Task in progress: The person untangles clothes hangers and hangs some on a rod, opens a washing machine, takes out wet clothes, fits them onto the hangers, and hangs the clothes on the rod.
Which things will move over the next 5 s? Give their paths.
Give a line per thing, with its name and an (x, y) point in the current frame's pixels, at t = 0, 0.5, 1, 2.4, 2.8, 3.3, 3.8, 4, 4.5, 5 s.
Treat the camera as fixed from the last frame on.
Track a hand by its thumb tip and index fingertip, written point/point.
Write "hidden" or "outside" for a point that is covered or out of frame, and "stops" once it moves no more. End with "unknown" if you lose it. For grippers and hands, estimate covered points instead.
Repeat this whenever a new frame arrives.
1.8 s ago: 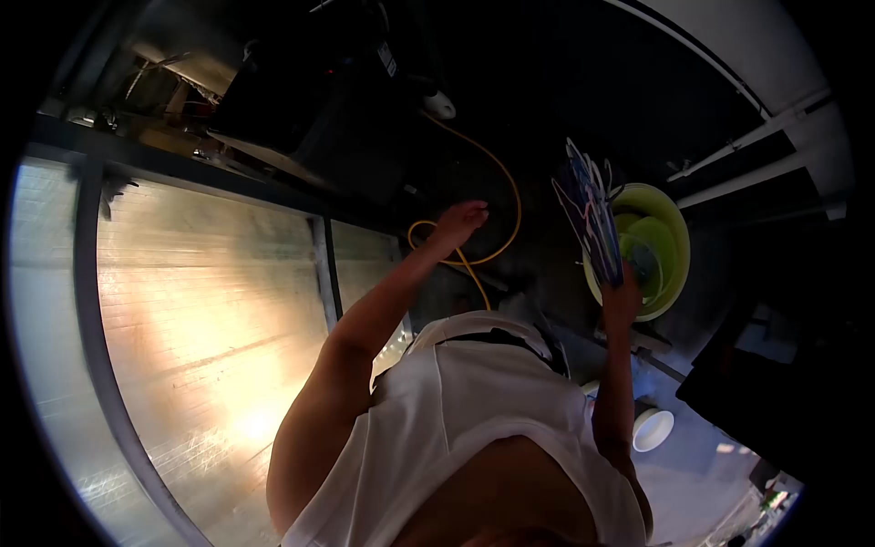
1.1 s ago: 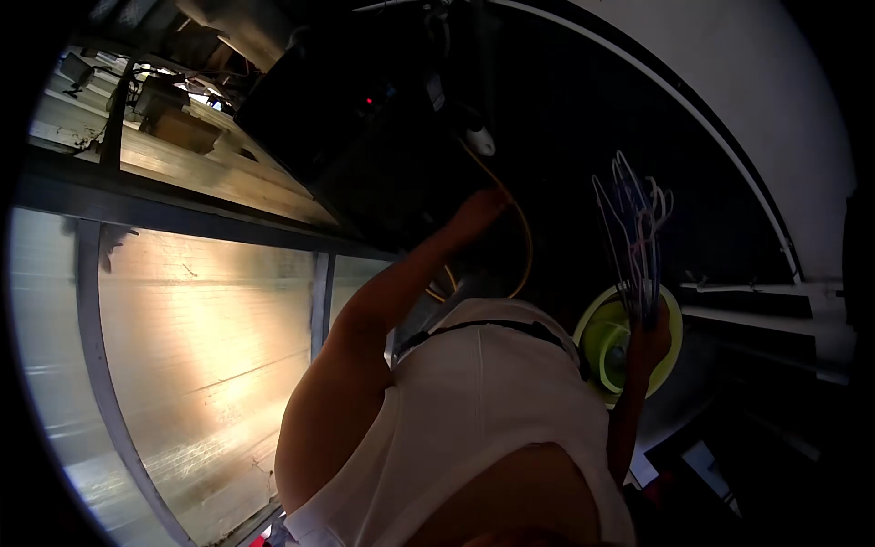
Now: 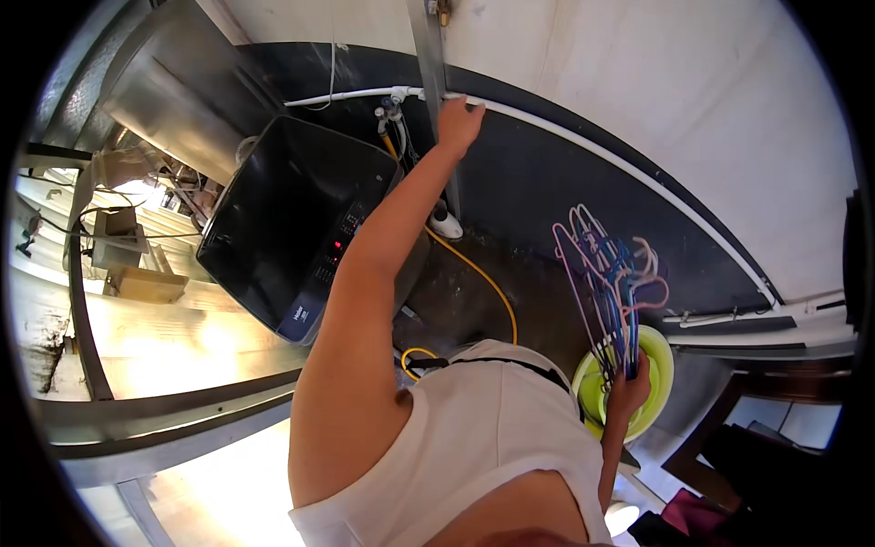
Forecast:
bunch of colorful plastic hangers: (611, 287) (603, 283) (605, 288) (715, 450) (707, 492) (691, 496) (669, 484) (660, 504) (664, 525) (659, 529)
left hand: (480, 106)/(463, 96) (415, 132)/(402, 132) (382, 129)/(372, 123) (716, 471)/(741, 430) (709, 501)/(739, 474) (707, 490)/(718, 468) (661, 456)/(670, 442) (660, 465)/(670, 451) (666, 462)/(670, 447) (679, 520)/(706, 492)
right hand: (624, 370)/(640, 350) (626, 365)/(641, 345) (628, 365)/(642, 342) (672, 482)/(692, 474) (660, 515)/(684, 512) (656, 511)/(674, 504) (627, 530)/(649, 514) (617, 537)/(642, 523) outside/(644, 540) outside/(641, 545)

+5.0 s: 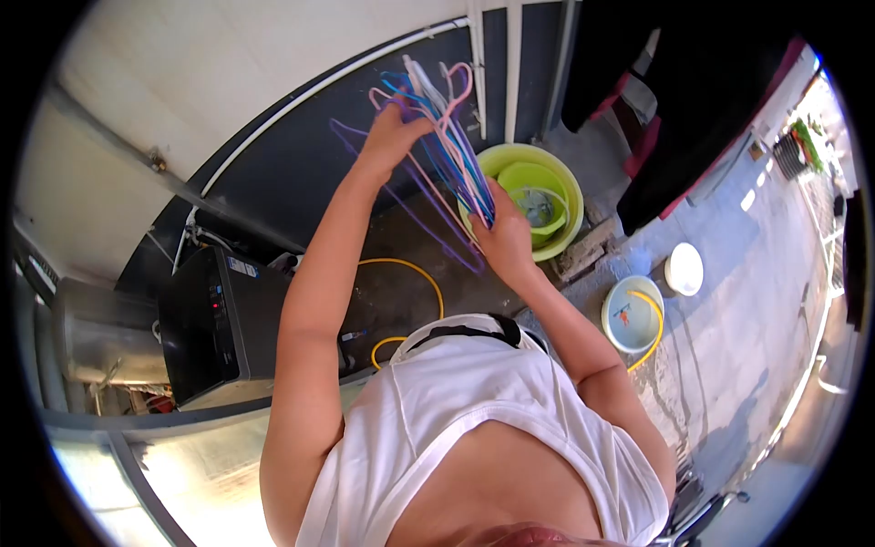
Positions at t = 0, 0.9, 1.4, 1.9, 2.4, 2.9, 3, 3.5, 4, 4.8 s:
bunch of colorful plastic hangers: (444, 150) (506, 226) (507, 174) (496, 160) (488, 151) (390, 122) (384, 125) (351, 196) (344, 197) (364, 204)
left hand: (423, 123)/(418, 95) (508, 178)/(504, 172) (526, 159)/(499, 119) (494, 91)/(482, 86) (454, 73)/(450, 74) (332, 45)/(335, 53) (328, 48)/(330, 56) (330, 107)/(331, 113) (327, 133)/(327, 136) (344, 138)/(343, 139)
right hand: (473, 215)/(489, 179) (492, 289)/(522, 261) (510, 248)/(536, 208) (513, 207)/(528, 179) (529, 177)/(528, 155) (545, 155)/(542, 128) (553, 148)/(549, 120) unknown

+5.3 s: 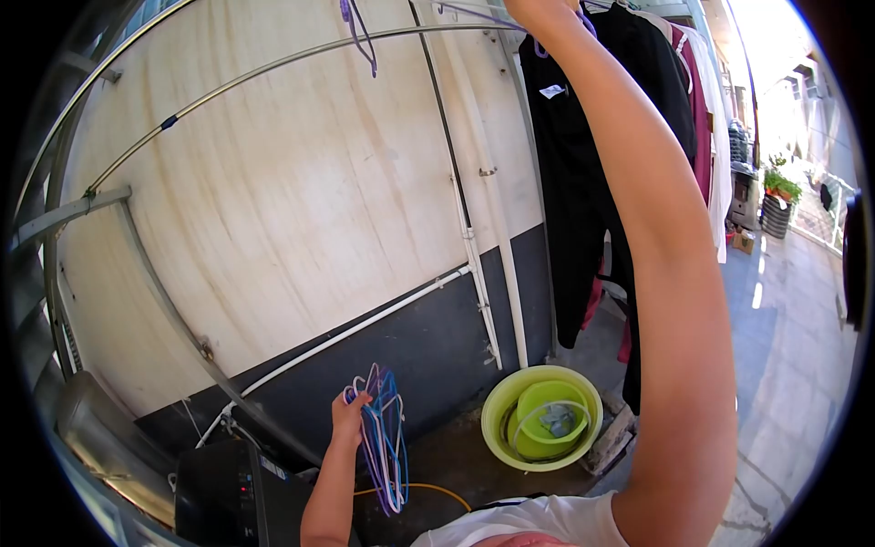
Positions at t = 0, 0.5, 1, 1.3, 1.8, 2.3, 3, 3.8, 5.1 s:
bunch of colorful plastic hangers: (383, 438) (392, 435) (403, 433) (440, 381) (470, 383) (486, 355) (481, 367) (480, 361) (520, 188)

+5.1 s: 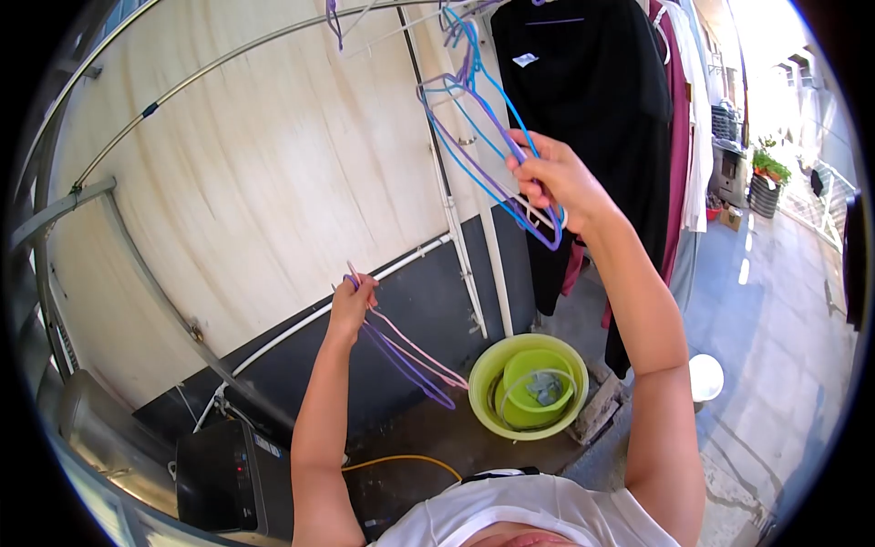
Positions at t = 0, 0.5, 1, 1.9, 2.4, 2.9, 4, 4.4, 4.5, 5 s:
bunch of colorful plastic hangers: (485, 150) (424, 167) (271, 62) (393, 19) outside stops
left hand: (367, 277)/(374, 285) (339, 300)/(346, 306) (338, 304)/(346, 309) (329, 325)/(337, 329) (334, 319)/(342, 324) (312, 274)/(319, 266) (291, 266)/(285, 245) (308, 295)/(309, 281) (310, 302)/(312, 291) (331, 321)/(336, 313)
right hand: (519, 174)/(504, 154) (468, 184)/(446, 163) (268, 28)/(281, 22) outside (395, 14)/outside (388, 377)/(385, 331) (370, 17)/(389, 42) outside outside outside

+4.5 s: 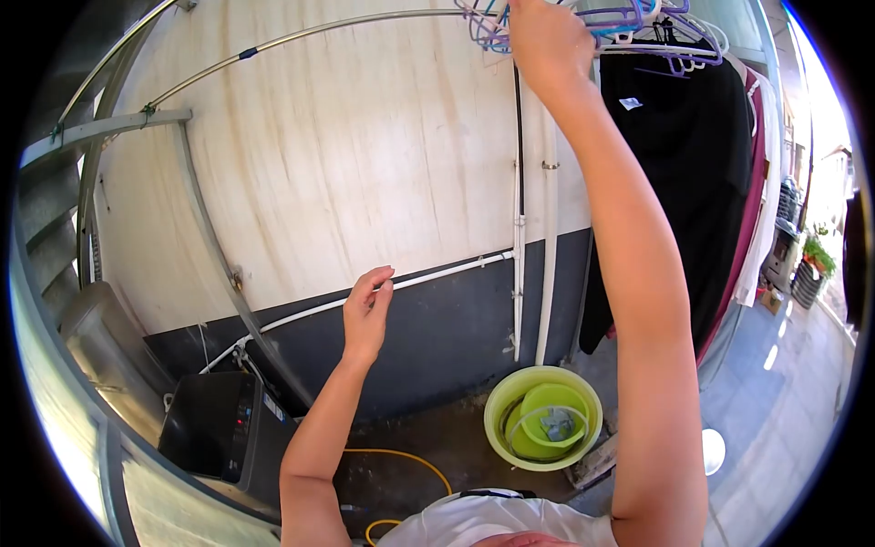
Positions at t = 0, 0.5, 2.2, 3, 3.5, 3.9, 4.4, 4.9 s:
purple plastic hanger: hidden hidden hidden (468, 444) (486, 435) (428, 419) (349, 387) (309, 366)
left hand: (389, 283)/(392, 273) (400, 306)/(406, 300) unknown
right hand: (522, 2)/outside (627, 23)/(619, 14) unknown

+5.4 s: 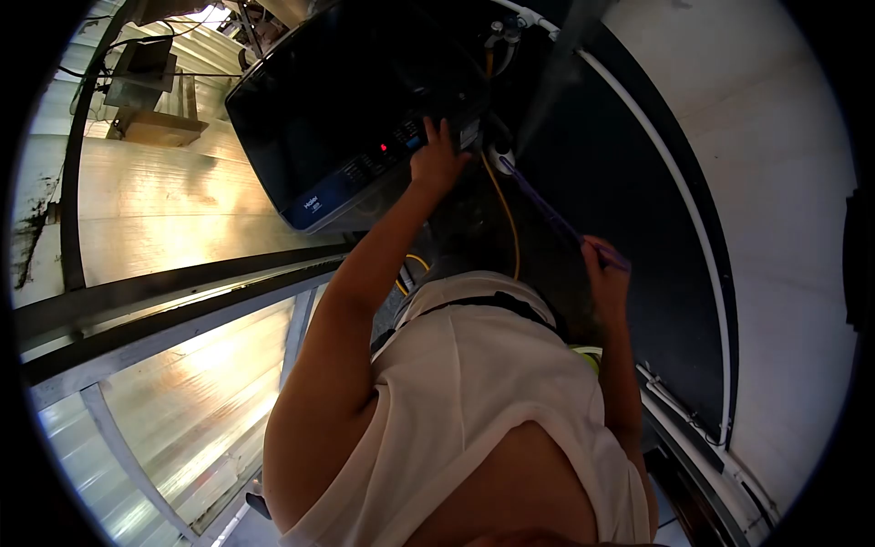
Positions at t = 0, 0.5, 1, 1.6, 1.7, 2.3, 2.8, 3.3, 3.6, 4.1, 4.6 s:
purple plastic hanger: (561, 222) (553, 204) (557, 198) (563, 201) (565, 200) (539, 166) (528, 159) (501, 112) (471, 106) (471, 86) (470, 95)
black washing machine lid: (328, 103) (328, 103) (328, 103) (335, 85) (311, 69) (239, 44) (234, 59) (205, 71) stops
left hand: (468, 155)/(440, 120) (472, 177)/(459, 143) (401, 200)/(389, 197) (327, 154)/(319, 153) (298, 133)/(288, 134) outside/(176, 1) (209, 21)/(193, 16) (291, 48)/(292, 50) (324, 98)/(321, 105) (373, 134)/(367, 137) (419, 108)/(417, 113)
right hand: (585, 245)/(585, 239) (575, 227)/(575, 221) (582, 221)/(579, 211) (587, 224)/(585, 215) (589, 221)/(585, 211) (559, 183)/(557, 175) (553, 175)/(550, 167) (538, 135)/(532, 120) (504, 125)/(495, 105) (503, 109)/(498, 93) (496, 118)/(499, 108)

